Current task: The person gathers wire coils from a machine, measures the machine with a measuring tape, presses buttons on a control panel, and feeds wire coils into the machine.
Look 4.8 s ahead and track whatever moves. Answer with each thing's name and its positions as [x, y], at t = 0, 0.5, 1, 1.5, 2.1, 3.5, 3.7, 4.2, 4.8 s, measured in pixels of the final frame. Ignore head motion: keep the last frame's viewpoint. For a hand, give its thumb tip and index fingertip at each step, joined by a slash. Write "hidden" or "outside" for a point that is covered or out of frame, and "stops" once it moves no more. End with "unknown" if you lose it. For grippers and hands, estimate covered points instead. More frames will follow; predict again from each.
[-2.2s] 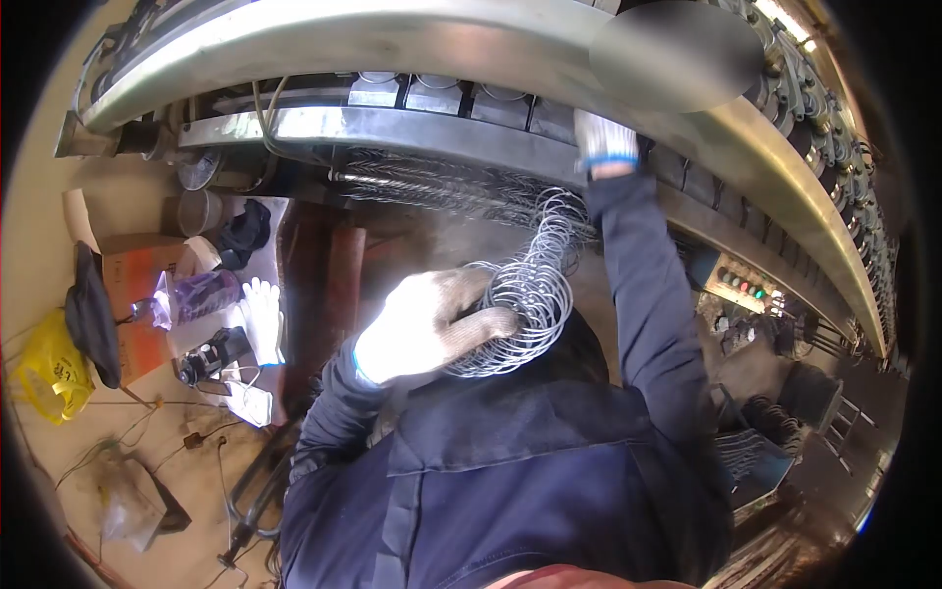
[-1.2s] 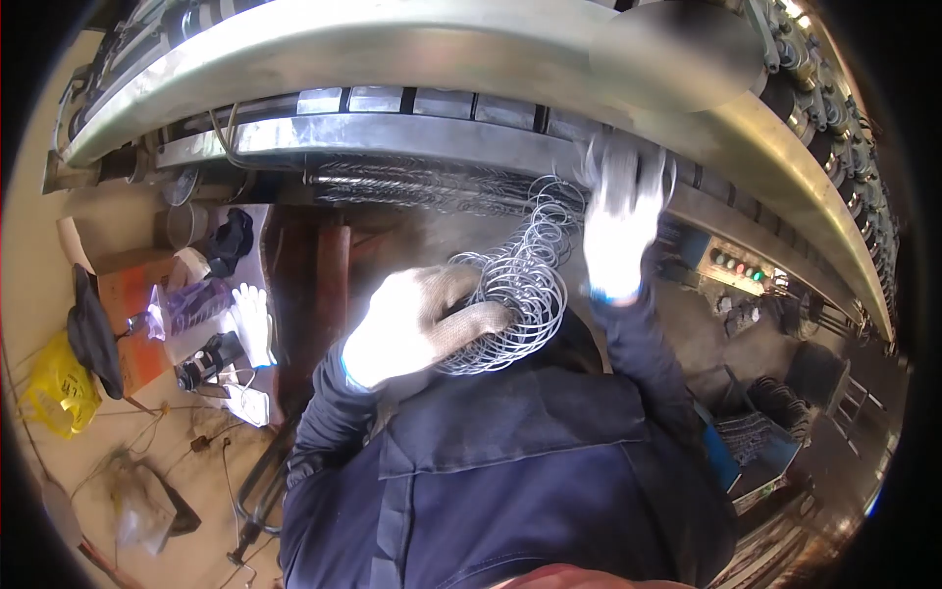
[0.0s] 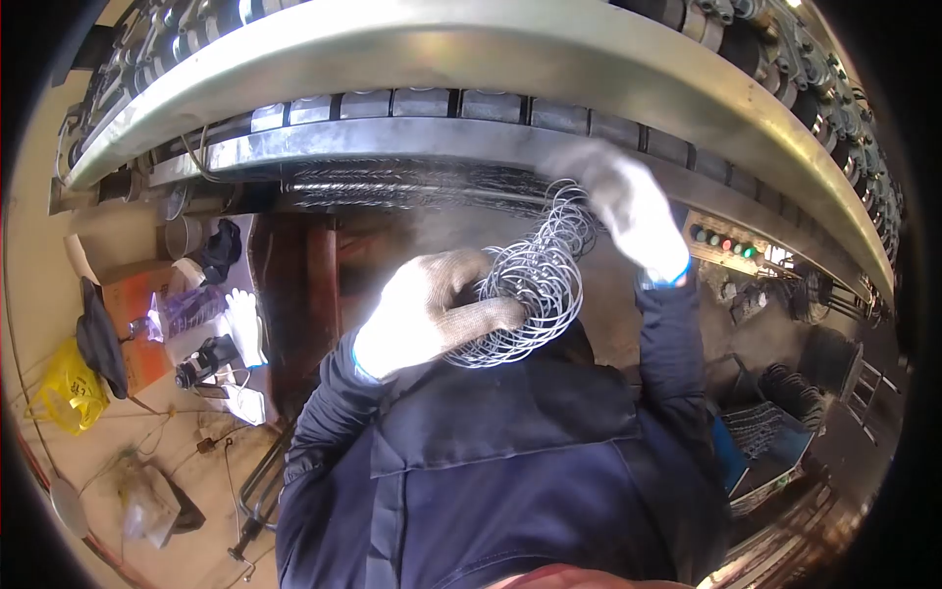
bundle of wire coil springs: [530, 290] [586, 299] [649, 297] [659, 291] [716, 299] [770, 311] [775, 320] [776, 310] [804, 324]
left hand: [515, 318]/[491, 293] [563, 325]/[541, 300] [633, 312]/[613, 295] [647, 309]/[621, 282] [713, 312]/[687, 294] [773, 321]/[751, 305] [781, 324]/[761, 307] [777, 316]/[760, 300] [807, 323]/[794, 308]
right hand: [575, 195]/[562, 173] [641, 113]/[641, 98] [689, 216]/[680, 194] [707, 217]/[694, 200] [740, 216]/[743, 199] [787, 232]/[786, 211] [809, 269]/[792, 256] [799, 245]/[793, 234] [811, 283]/[802, 261]

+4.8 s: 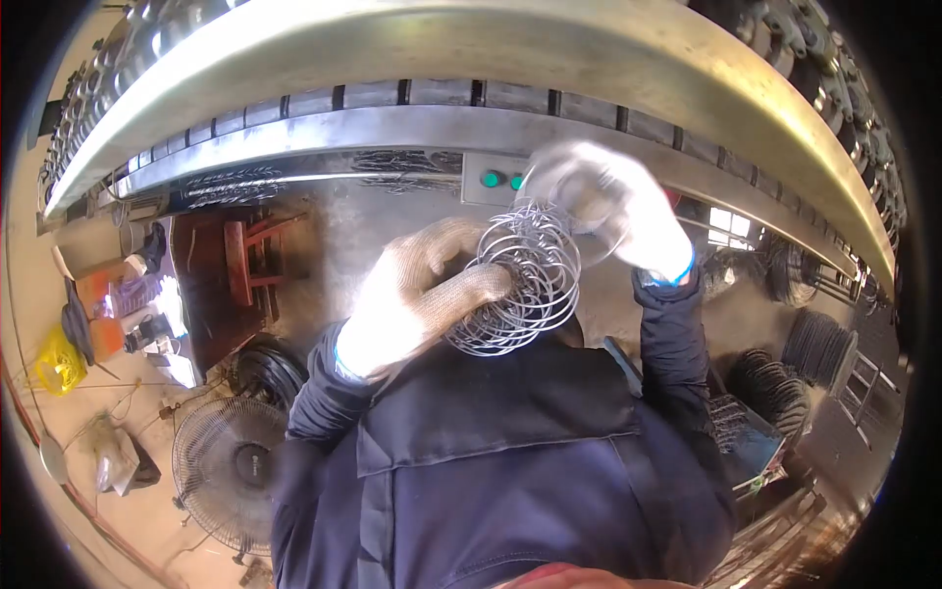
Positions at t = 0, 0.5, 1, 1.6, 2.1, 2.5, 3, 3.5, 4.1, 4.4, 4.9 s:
bundle of wire coil springs: [523, 283] [586, 284] [642, 306] [688, 318] [700, 311] [743, 313] [757, 321] [775, 324] [750, 328] [734, 334] [664, 355]
left hand: [502, 280]/[499, 254] [572, 301]/[553, 265] [633, 318]/[614, 285] [685, 311]/[673, 290] [687, 320]/[684, 290] [742, 312]/[730, 288] [771, 322]/[764, 297] [773, 325]/[766, 302] [748, 329]/[740, 309] [729, 338]/[720, 314] [653, 357]/[650, 331]
right hand: [571, 204]/[556, 169] [645, 176]/[629, 146] [684, 116]/[683, 89] [715, 242]/[705, 220] [734, 149]/[737, 122] [766, 210]/[763, 195] [761, 269]/[758, 244] [779, 177]/[782, 168] [783, 167]/[791, 155] [779, 160]/[785, 146] [776, 161]/[779, 150]

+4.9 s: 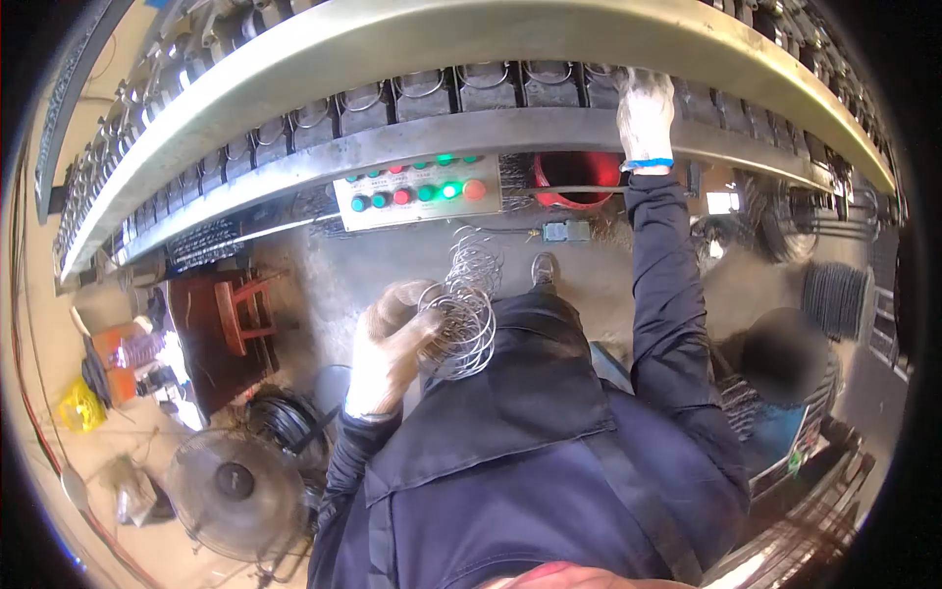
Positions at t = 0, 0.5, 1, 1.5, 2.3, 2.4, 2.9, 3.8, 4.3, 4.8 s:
bundle of wire coil springs: [462, 315] [385, 326] [389, 311] [461, 333] [553, 374] [550, 372] [564, 318] [470, 306] [414, 377] [420, 356]
left hand: [436, 317]/[438, 292] [361, 323]/[367, 305] [364, 309]/[371, 288] [436, 317]/[439, 302] [573, 360]/[573, 347] [571, 352]/[573, 337] [519, 301]/[520, 292] [487, 470]/[491, 474] [521, 452]/[530, 454] [470, 457]/[486, 466]
right hand: [620, 70]/[621, 57] [614, 91]/[620, 80] [614, 92]/[620, 81] [623, 114]/[626, 102] [553, 366]/[534, 343] [548, 360]/[531, 337] [577, 326]/[577, 290] [485, 308]/[465, 283] [415, 383]/[404, 363] [425, 362]/[410, 345]

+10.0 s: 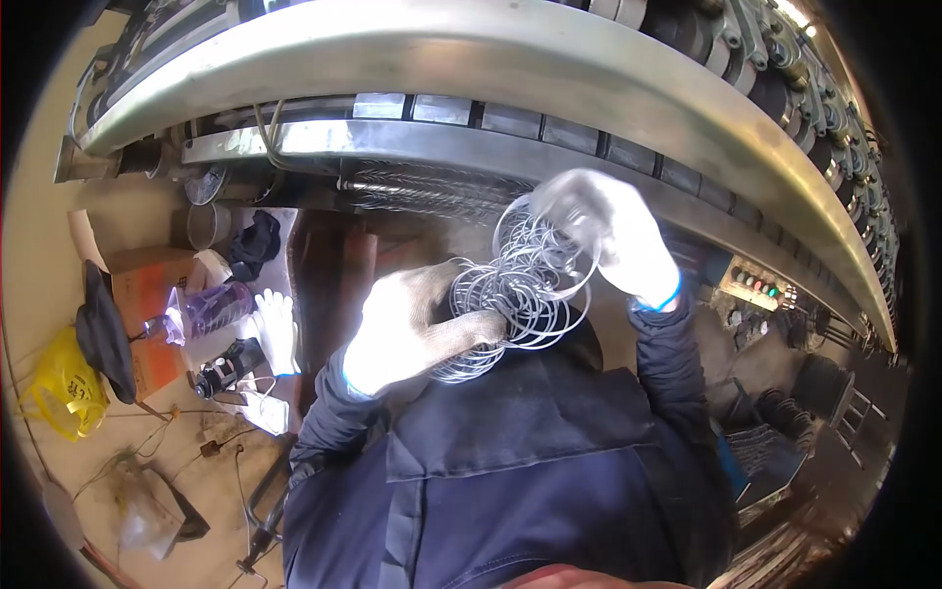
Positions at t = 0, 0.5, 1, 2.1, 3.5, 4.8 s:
bundle of wire coil springs: [515, 299] [554, 293] [613, 306] [681, 323] [758, 343] [793, 350]
left hand: [497, 331]/[473, 287] [534, 320]/[513, 284] [598, 329]/[574, 283] [680, 313]/[655, 308] [756, 347]/[739, 342] [794, 351]/[785, 341]
right hand: [561, 215]/[548, 203] [616, 182]/[607, 155] [660, 148]/[668, 124] [703, 284]/[705, 268] [768, 248]/[769, 231] [800, 245]/[806, 233]

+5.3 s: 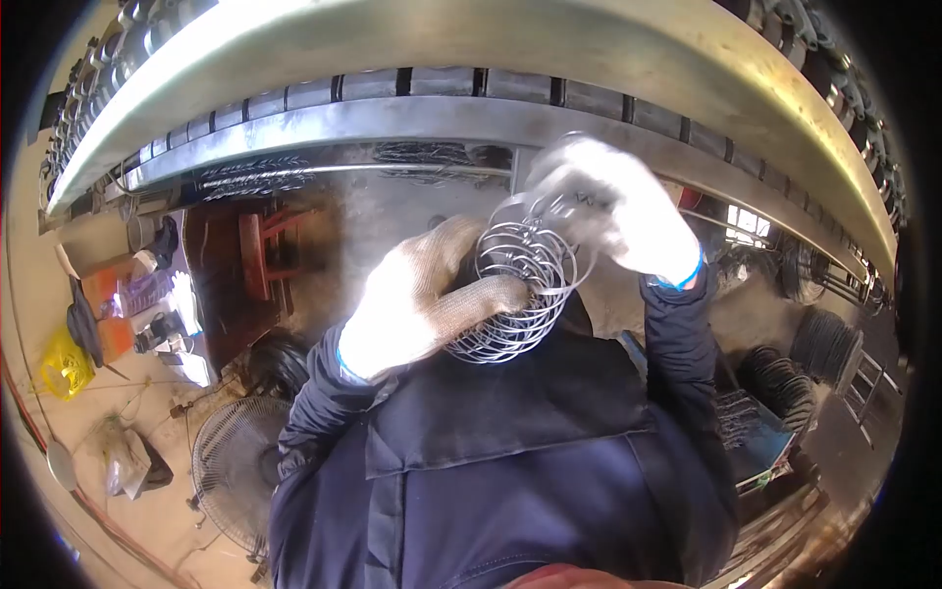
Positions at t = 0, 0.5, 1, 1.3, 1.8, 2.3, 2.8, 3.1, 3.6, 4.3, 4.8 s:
bundle of wire coil springs: [518, 290] [578, 291] [637, 312] [639, 296] [706, 320] [739, 326] [761, 328] [780, 332] [787, 309] [795, 335] [787, 343]
single wire coil spring: hidden hidden hidden hidden hidden hidden hidden hidden hidden [801, 195] [799, 165]
left hand: [520, 299]/[497, 248] [584, 316]/[555, 255] [638, 328]/[608, 279] [639, 317]/[621, 261] [707, 335]/[684, 294] [743, 341]/[720, 299] [770, 337]/[749, 313] [778, 343]/[766, 322] [789, 308]/[781, 289] [793, 342]/[783, 323] [784, 356]/[775, 338]
right hand: [560, 218]/[544, 187] [648, 151]/[642, 120] [688, 105]/[692, 81] [684, 237]/[662, 205] [747, 138]/[750, 118] [774, 190]/[776, 172] [776, 284]/[770, 257] [793, 175]/[796, 161] [802, 284]/[796, 266] [810, 192]/[816, 183] [806, 178]/[811, 163]

